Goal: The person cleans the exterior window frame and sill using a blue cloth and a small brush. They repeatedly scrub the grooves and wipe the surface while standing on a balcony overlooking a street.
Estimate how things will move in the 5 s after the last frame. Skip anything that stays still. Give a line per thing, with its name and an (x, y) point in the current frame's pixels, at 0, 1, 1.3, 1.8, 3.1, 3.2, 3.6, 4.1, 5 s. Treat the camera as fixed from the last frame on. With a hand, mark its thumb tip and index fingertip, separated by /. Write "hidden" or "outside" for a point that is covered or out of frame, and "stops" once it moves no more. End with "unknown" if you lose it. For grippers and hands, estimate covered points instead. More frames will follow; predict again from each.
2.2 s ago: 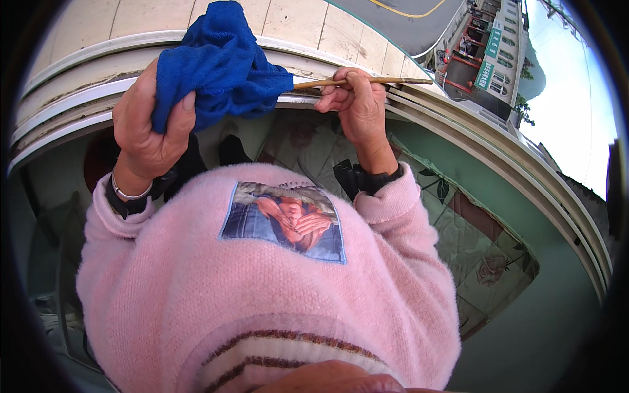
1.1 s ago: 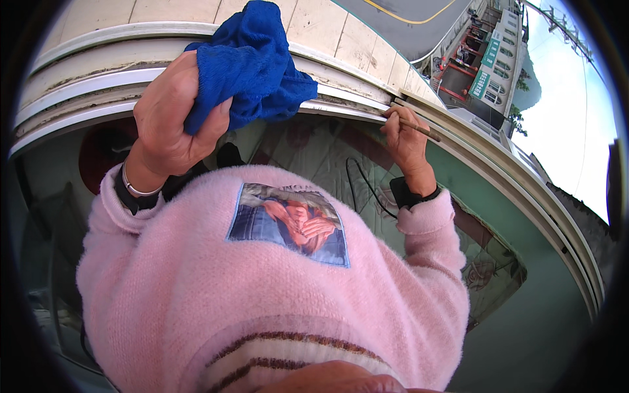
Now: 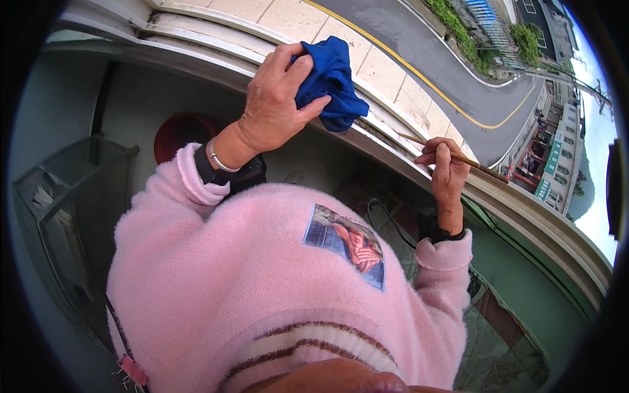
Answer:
blue cloth: (332, 83) (330, 90) (331, 95) (332, 97) (331, 90) (330, 92) (331, 90) (332, 99) (333, 96)
thin wooden brush stick: (454, 156) (181, 21) (185, 7) (183, 11) outside (201, 15) outside (201, 1) outside
left hand: (320, 89)/(313, 58) (309, 97)/(310, 75) (310, 101)/(311, 76) (307, 101)/(309, 77) (311, 96)/(313, 74) (312, 97)/(314, 74) (314, 96)/(313, 75) stops
right hand: (443, 145)/(429, 145) (163, 28)/(156, 31) (156, 24)/(156, 27) (157, 22)/(153, 27) (174, 4)/(167, 6) (178, 15)/(175, 14) (179, 10)/(172, 12) (172, 16)/(165, 17) (169, 4)/(165, 13)

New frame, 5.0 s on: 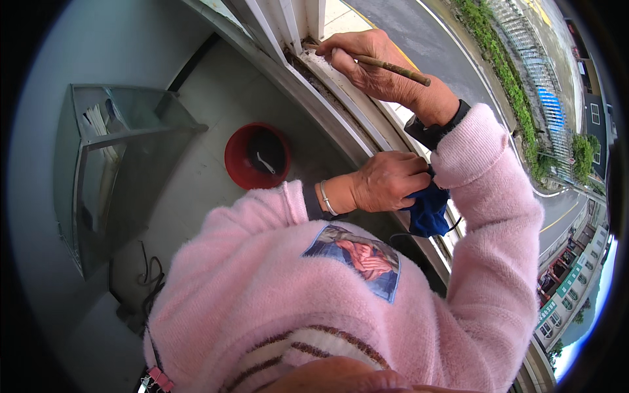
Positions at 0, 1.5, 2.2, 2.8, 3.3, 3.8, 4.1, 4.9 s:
blue cloth: (429, 208) (431, 213) (431, 213) (431, 215) (430, 206) (432, 192) (428, 167) (456, 183)
thin wooden brush stick: (369, 61) (352, 79) (361, 76) (354, 88) (378, 91) (487, 128) (527, 231) (472, 274)
left hand: (412, 193)/(422, 183) (417, 194)/(429, 182) (415, 196)/(433, 184) (416, 197)/(436, 183) (415, 191)/(428, 179) (415, 171)/(421, 164) (422, 137)/(424, 124) (455, 145)/(471, 157)
right hand: (342, 54)/(329, 56) (331, 72)/(323, 71) (324, 67)/(313, 71) (319, 76)/(314, 74) (351, 78)/(339, 74) (464, 104)/(455, 87) (529, 209)/(520, 191) (474, 259)/(463, 252)

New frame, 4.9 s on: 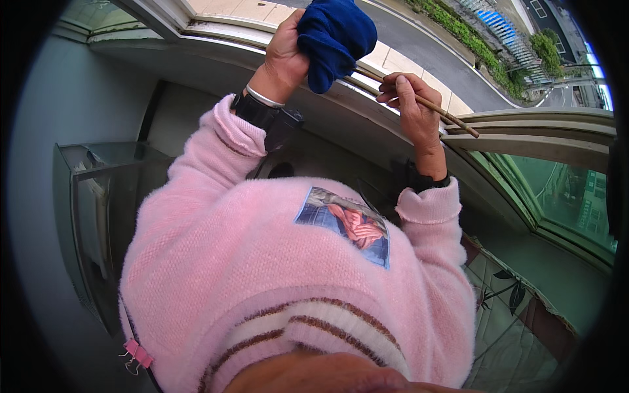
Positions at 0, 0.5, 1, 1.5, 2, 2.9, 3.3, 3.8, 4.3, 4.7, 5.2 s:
blue cloth: (334, 37) (378, 79) (320, 65) (252, 47) (232, 35) (185, 38) (185, 40) (181, 27) (191, 10) outside outside
thin wooden brush stick: (417, 98) (457, 142) (420, 111) (333, 49) (324, 37) (234, 16) (224, 3) outside (264, 10) (287, 2) outside
left hand: (298, 8)/(327, 11) (353, 44)/(370, 45) (278, 48)/(280, 42) (244, 54)/(220, 41) (208, 22)/(218, 16) (193, 52)/(178, 43) (196, 53)/(179, 44) (161, 20)/(164, 16) outside outside outside
right hand: (400, 78)/(384, 80) (442, 120)/(430, 124) (399, 89)/(387, 96) (305, 40)/(299, 52) (307, 24)/(295, 37) (200, 25)/(201, 24) (196, 20)/(204, 23) outside/(236, 14) (230, 11)/(221, 24) outside/(247, 5) outside

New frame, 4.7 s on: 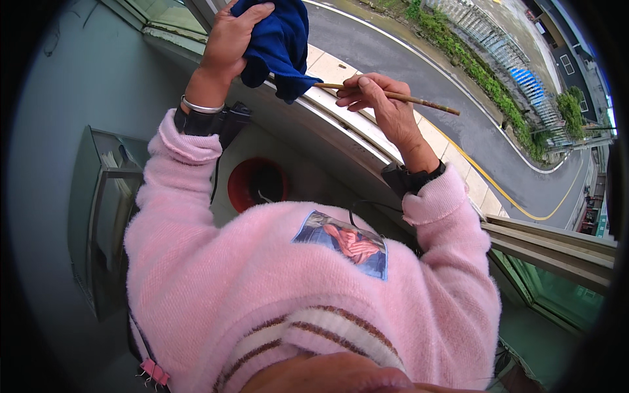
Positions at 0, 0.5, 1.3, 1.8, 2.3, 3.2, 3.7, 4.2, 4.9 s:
blue cloth: (279, 44) (285, 49) (380, 81) (356, 78) (362, 40) (295, 104) (306, 104) stops
thin wooden brush stick: (388, 94) (435, 76) (445, 51) (477, 92) (511, 68) (316, 64) (326, 50) stops
left hand: (262, 7)/(268, 2) (289, 10)/outside (347, 126)/(357, 90) (303, 64)/(319, 63) (349, 98)/(351, 74) (298, 101)/(309, 97) (322, 107)/(334, 109) stops
right hand: (365, 75)/(346, 80) (416, 54)/(395, 51) (443, 36)/(418, 31) (453, 72)/(431, 62) (480, 25)/(447, 5) (281, 66)/(284, 66) (286, 57)/(290, 62) stops

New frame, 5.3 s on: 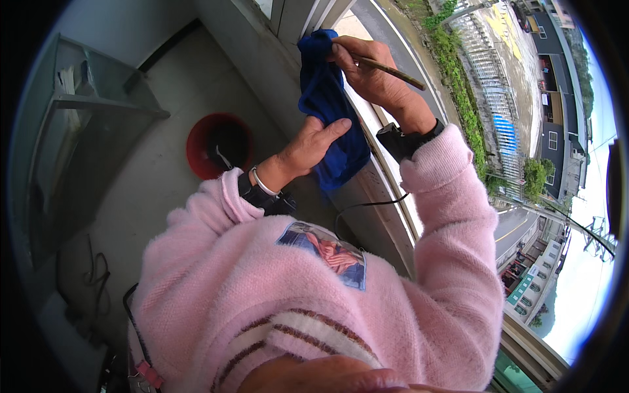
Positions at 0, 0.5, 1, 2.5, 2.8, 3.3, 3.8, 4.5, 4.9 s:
blue cloth: (329, 106) (329, 108) (354, 113) (361, 109) (349, 104) (359, 113) (344, 114) (369, 156) (381, 146)
thin wooden brush stick: (378, 67) (382, 82) (459, 108) (412, 71) (375, 76) (422, 98) (377, 101) (426, 167) (473, 166)
left hand: (347, 122)/(358, 122) (349, 137)/(358, 135) (356, 160)/(364, 152) (360, 86)/(371, 92) (349, 76)/(360, 81) (360, 117)/(370, 127) (350, 105)/(364, 109) (373, 163)/(377, 175) (379, 158)/(374, 174)
right hand: (336, 51)/(334, 51) (346, 65)/(343, 63) (423, 78)/(401, 80) (361, 45)/(358, 48) (346, 51)/(348, 52) (381, 79)/(374, 78) (353, 78)/(360, 80) (398, 139)/(394, 130) (464, 138)/(449, 125)

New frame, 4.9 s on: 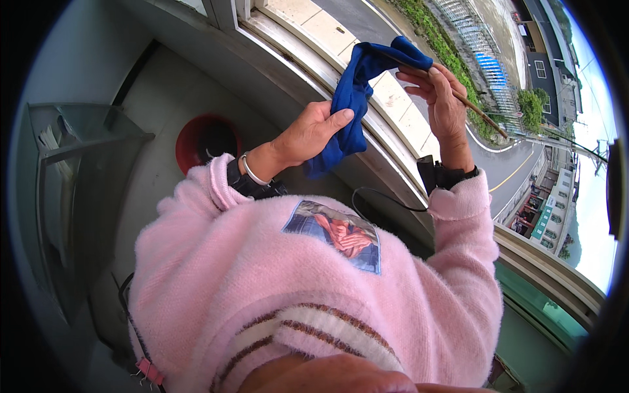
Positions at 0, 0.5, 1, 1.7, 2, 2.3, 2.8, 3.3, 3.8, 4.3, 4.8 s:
blue cloth: (352, 96) (383, 67) (414, 63) (379, 15) outside (297, 17) (433, 77) (443, 166) (455, 105) (461, 195) (434, 74)
thin wooden brush stick: (454, 93) (479, 126) (513, 130) (513, 136) (498, 174) (466, 217) (417, 263) (396, 271) (383, 273) (367, 281) (376, 276)
left hand: (352, 108)/(353, 126) (360, 65)/(372, 62) (366, 37)/(374, 30) outside outside (324, 25)/(318, 18) (474, 75)/(471, 76) (428, 161)/(428, 156) (489, 110)/(486, 109) (456, 191)/(455, 189) (460, 57)/(462, 52)
right hand: (435, 67)/(417, 59) (457, 90)/(444, 78) (506, 94)/(492, 76) (515, 110)/(504, 90) (504, 156)/(496, 138) (472, 202)/(467, 187) (424, 251)/(420, 240) (403, 261)/(400, 251) (390, 263)/(387, 254) (375, 271)/(372, 264) (381, 267)/(379, 259)

